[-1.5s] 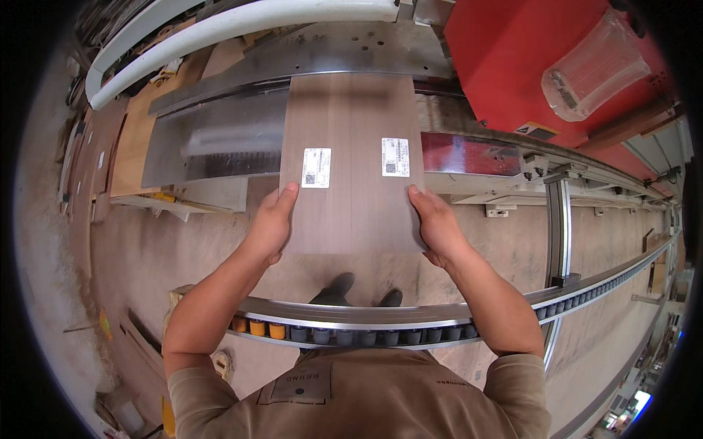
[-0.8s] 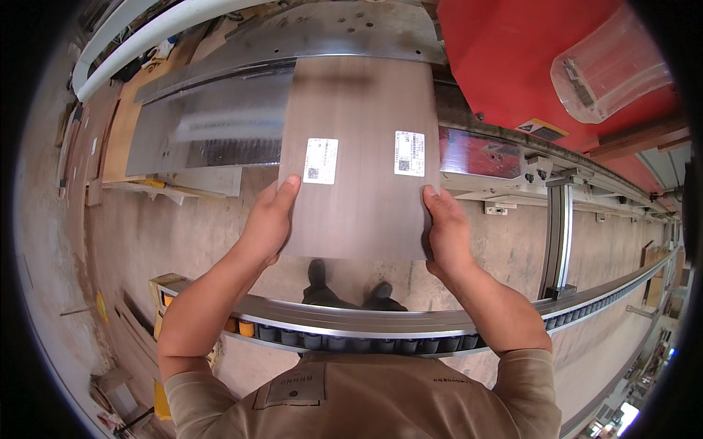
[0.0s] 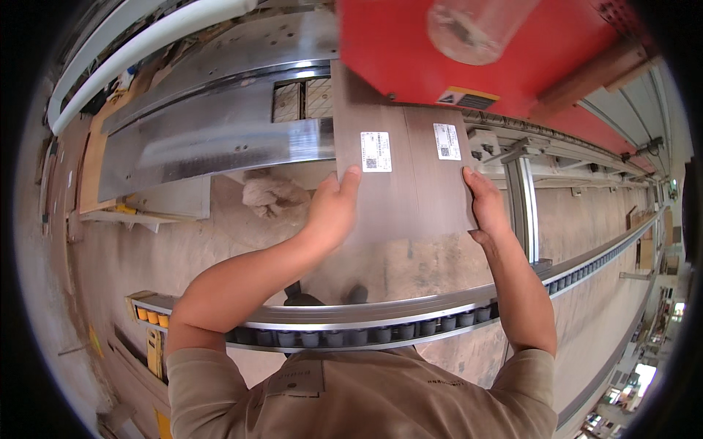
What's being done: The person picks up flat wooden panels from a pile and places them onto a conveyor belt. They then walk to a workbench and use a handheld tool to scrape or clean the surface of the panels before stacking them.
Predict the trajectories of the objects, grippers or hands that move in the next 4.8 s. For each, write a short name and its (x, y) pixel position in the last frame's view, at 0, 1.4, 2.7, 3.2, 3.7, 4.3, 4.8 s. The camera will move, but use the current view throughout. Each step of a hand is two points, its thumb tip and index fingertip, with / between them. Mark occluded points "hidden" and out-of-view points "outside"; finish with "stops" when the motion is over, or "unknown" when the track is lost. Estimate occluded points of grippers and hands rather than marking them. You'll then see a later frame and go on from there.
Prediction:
left hand: (351, 169)/(356, 183) (69, 315)/(75, 312) outside outside outside outside outside
right hand: (467, 167)/(453, 176) (88, 302)/(77, 299) (171, 387)/(173, 384) outside outside outside outside

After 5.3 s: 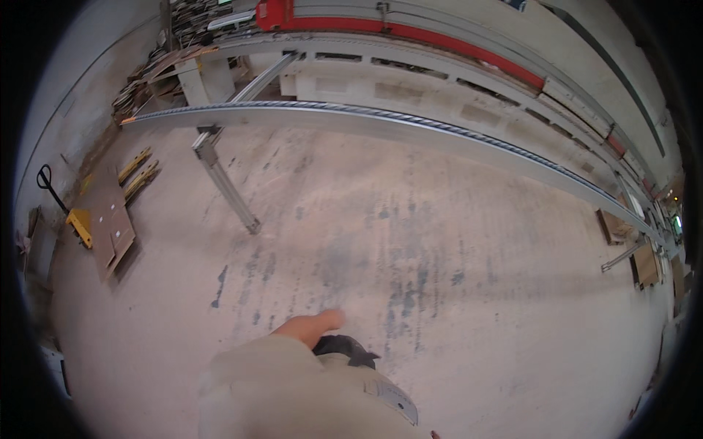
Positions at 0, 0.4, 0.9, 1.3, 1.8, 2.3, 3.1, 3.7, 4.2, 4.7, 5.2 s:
left hand: (338, 326)/(340, 324) (410, 338)/(407, 340) (555, 300)/(551, 301) (570, 314)/(566, 315) (611, 305)/(608, 306) (626, 303)/(625, 304) (640, 301)/(639, 302) (657, 298)/(656, 300) unknown
right hand: (432, 430)/(425, 431) (498, 403)/(496, 402) (500, 427)/(498, 427) (582, 380)/(577, 383) (595, 377)/(592, 378) (627, 354)/(624, 356) (632, 349)/(630, 350) (651, 331)/(649, 332) (653, 332)/(652, 333) unknown

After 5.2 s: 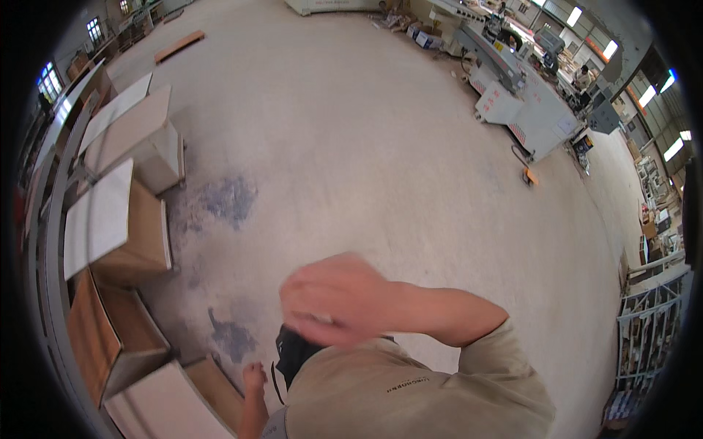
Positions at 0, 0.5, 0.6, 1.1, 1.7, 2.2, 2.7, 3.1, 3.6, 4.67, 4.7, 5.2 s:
brown labelled wooden panel: hidden hidden hidden hidden hidden hidden hidden (36, 162) (36, 162) (41, 157) (42, 154) (51, 144)
brown labelled wooden panel: hidden hidden hidden hidden hidden hidden hidden (32, 167) (32, 167) (37, 171) (38, 168) (47, 144)
left hand: (261, 364)/(265, 367) (226, 226)/(226, 235) (214, 184)/(215, 192) (221, 136)/(223, 142) (184, 86)/(186, 90) (162, 87)/(165, 88) (127, 81)/(129, 83) (101, 91)/(101, 94) (55, 130)/(55, 132) (37, 171)/(36, 178) (38, 167)/(37, 174) (49, 149)/(45, 153)
right hand: (298, 315)/(295, 307) (364, 203)/(363, 206) (360, 182)/(359, 187) (291, 81)/(291, 84) (246, 65)/(247, 68) (199, 51)/(200, 53) (154, 65)/(154, 66) (106, 88)/(107, 89) (56, 128)/(56, 132) (43, 154)/(44, 156) (44, 152)/(44, 153) (53, 132)/(53, 134)

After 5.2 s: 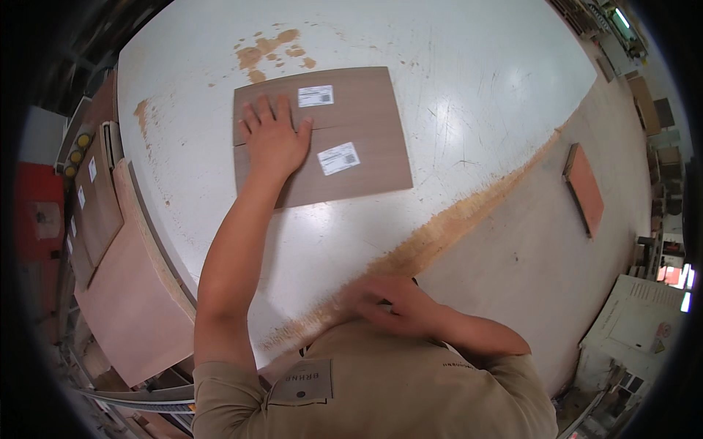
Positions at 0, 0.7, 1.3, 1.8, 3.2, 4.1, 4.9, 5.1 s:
brown labelled wooden panel: (327, 161) (304, 165) (300, 188) (356, 192) (400, 211) (411, 199) (366, 192) (366, 192)
brown labelled wooden panel: (316, 101) (368, 103) (338, 100) (422, 117) (475, 195) (474, 191) (479, 180) (481, 179)
wooden stick tool with blade: hidden hidden hidden hidden (499, 287) (543, 272) (494, 111) (494, 111)
left hand: (307, 119)/(280, 94) (328, 89)/(333, 65) (333, 72)/(306, 54) (367, 78)/(340, 51) (461, 152)/(442, 112) (462, 152)/(444, 112) (339, 181)/(315, 163) (320, 216)/(291, 203)
right hand: (363, 308)/(354, 295) (417, 275)/(419, 276) (330, 197)/(329, 187) (358, 209)/(351, 197) (498, 276)/(492, 274) (510, 242)/(512, 241) (458, 186)/(469, 137) (453, 195)/(466, 143)

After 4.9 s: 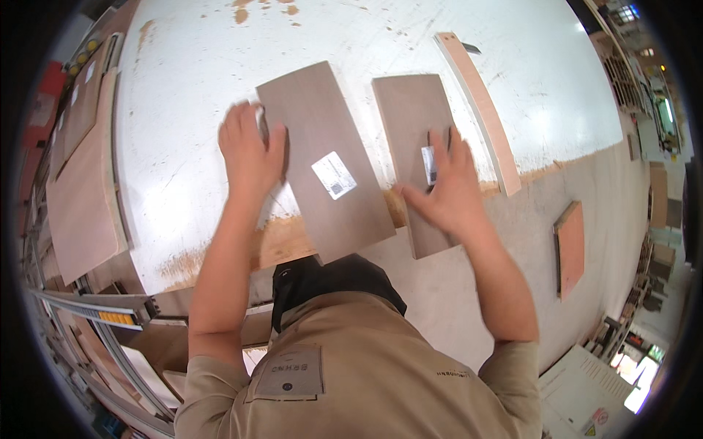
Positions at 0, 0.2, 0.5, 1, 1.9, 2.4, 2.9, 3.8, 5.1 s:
brown labelled wooden panel: (326, 162) (326, 162) (326, 162) (354, 151) (476, 100) (540, 108) (541, 102) stops
brown labelled wooden panel: (423, 162) (421, 154) (329, 155) (325, 144) (480, 79) (548, 101) stops
brown labelled wooden panel: (90, 93) (90, 93) (90, 93) (90, 93) (90, 93) (90, 93) (167, 49) (289, 129) (316, 196)
brown labelled wooden panel: (75, 113) (75, 113) (75, 113) (75, 113) (75, 113) (75, 113) (130, 67) (284, 46) (396, 177)
wooden stick tool with blade: (482, 110) (482, 110) (482, 110) (482, 110) (482, 110) (482, 110) (482, 110) (482, 110) (405, 291)
left hand: (278, 125)/(260, 101) (243, 154)/(222, 133) (195, 167)/(177, 148) (179, 187)/(165, 169) (203, 165)/(187, 151) (133, 103)/(121, 99) (122, 60)/(110, 71) (267, 84)/(257, 49) (375, 120)/(370, 76)
right hand: (413, 175)/(444, 125) (400, 180)/(434, 128) (326, 191)/(347, 128) (330, 185)/(343, 115) (475, 121)/(491, 57) (537, 104)/(552, 82) (179, 57)/(208, 35) (349, 66)/(366, 42) (409, 329)/(409, 295)

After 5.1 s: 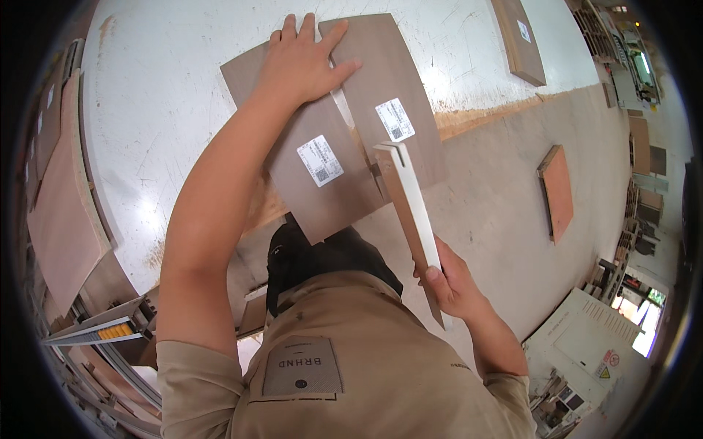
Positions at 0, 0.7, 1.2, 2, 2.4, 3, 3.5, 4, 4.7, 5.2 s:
brown labelled wooden panel: (302, 148) (333, 145) (303, 133) (242, 94) (248, 92) (480, 26) (498, 28) (519, 40) stops
brown labelled wooden panel: (387, 104) (391, 109) (387, 106) (284, 109) (282, 105) (506, 36) (516, 31) (528, 35) stops
pair of brown labelled panels: (47, 121) (47, 121) (47, 121) (47, 121) (47, 121) (47, 121) (47, 121) (47, 121) (59, 115) (89, 75)
wooden stick tool with blade: (415, 228) (453, 259) (447, 37) stops
left hand: (353, 61)/(342, 20) (363, 61)/(345, 22) (330, 35)/(316, 7) (186, 122)/(181, 113) (290, 160)/(253, 125) (505, 54)/(474, 9) (525, 42)/(497, 19) (154, 22)/(124, 30) (65, 122)/(59, 126) (67, 80)/(60, 95)
right hand: (428, 268)/(419, 234) (446, 260)/(449, 241) (445, 47)/(457, 31) (265, 116)/(304, 54) (307, 119)/(347, 82) (519, 53)/(529, 51) (523, 39)/(526, 42) (482, 14)/outside (87, 78)/(101, 65) (106, 60)/(109, 59)

